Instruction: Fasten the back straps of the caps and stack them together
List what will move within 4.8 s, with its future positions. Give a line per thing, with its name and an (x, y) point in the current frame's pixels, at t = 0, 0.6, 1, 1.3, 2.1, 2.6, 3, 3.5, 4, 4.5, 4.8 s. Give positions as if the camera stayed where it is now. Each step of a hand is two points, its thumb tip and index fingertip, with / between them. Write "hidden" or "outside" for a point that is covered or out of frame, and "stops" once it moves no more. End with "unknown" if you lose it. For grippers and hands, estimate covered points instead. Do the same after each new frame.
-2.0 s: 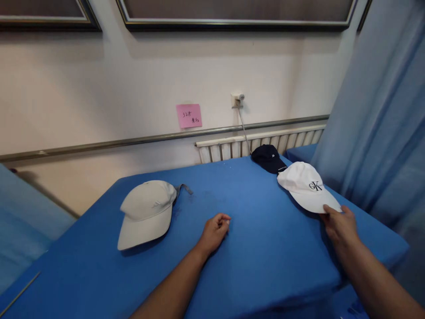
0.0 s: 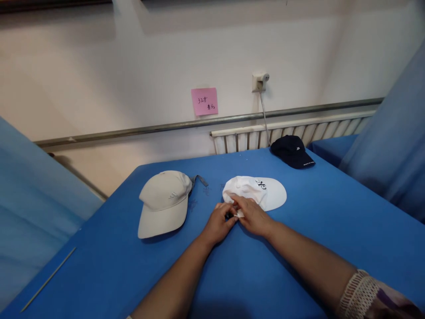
white CK baseball cap: (254, 191) (254, 192) (253, 192) (253, 192) (253, 193) (248, 198) (242, 194) (240, 174) (206, 167) (160, 195) (157, 195)
left hand: (239, 219)/(238, 218) (231, 210)/(230, 203) (232, 210)/(231, 211) (225, 215)/(231, 213) (216, 208)/(217, 210) (214, 206)/(219, 201) (217, 202)/(213, 192) (227, 206)/(227, 201) (193, 195)/(192, 190) (141, 221)/(136, 216) (136, 224)/(131, 222)
right hand: (241, 216)/(229, 197) (238, 211)/(234, 207) (234, 216)/(233, 211) (240, 216)/(234, 211) (234, 220)/(233, 216) (275, 183)/(277, 183) (270, 185)/(267, 187) (252, 195)/(254, 187) (235, 213)/(236, 214) (246, 203)/(246, 203) (247, 202)/(247, 201)

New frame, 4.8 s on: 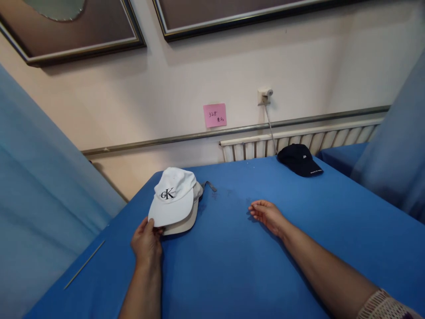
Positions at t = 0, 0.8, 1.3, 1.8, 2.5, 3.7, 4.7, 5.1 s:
dark navy baseball cap: (299, 159) (299, 159) (291, 157) (246, 197) (257, 195) stops
left hand: (156, 220)/(152, 218) (217, 221)/(215, 217) (244, 209)/(246, 208) (218, 197)/(225, 196) (230, 207)/(229, 202) (237, 207)/(234, 206) (240, 215)/(238, 208) (216, 204)/(212, 195)
right hand: (252, 205)/(253, 205) (303, 174)/(310, 168) (302, 172)/(305, 171) (281, 193)/(279, 190) (244, 223)/(237, 208) (249, 216)/(245, 208) (246, 216)/(244, 207) (245, 223)/(242, 214)

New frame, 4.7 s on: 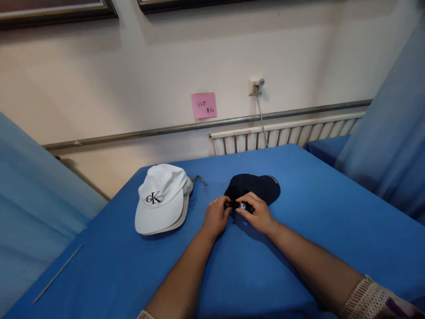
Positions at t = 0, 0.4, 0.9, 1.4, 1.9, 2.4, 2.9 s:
dark navy baseball cap: (252, 190) (250, 191) (248, 197) (239, 197) (240, 187) (234, 187) (231, 189)
left hand: (231, 209)/(230, 203) (207, 200)/(203, 190) (224, 202)/(221, 196) (207, 195)/(205, 190) (215, 196)/(214, 193) (213, 195)/(216, 195) (210, 193)/(212, 193)
right hand: (238, 210)/(236, 202) (238, 217)/(234, 208) (273, 180)/(276, 177) (267, 187)/(265, 189) (267, 187)/(263, 186) (259, 191)/(256, 187) (255, 194)/(253, 192)

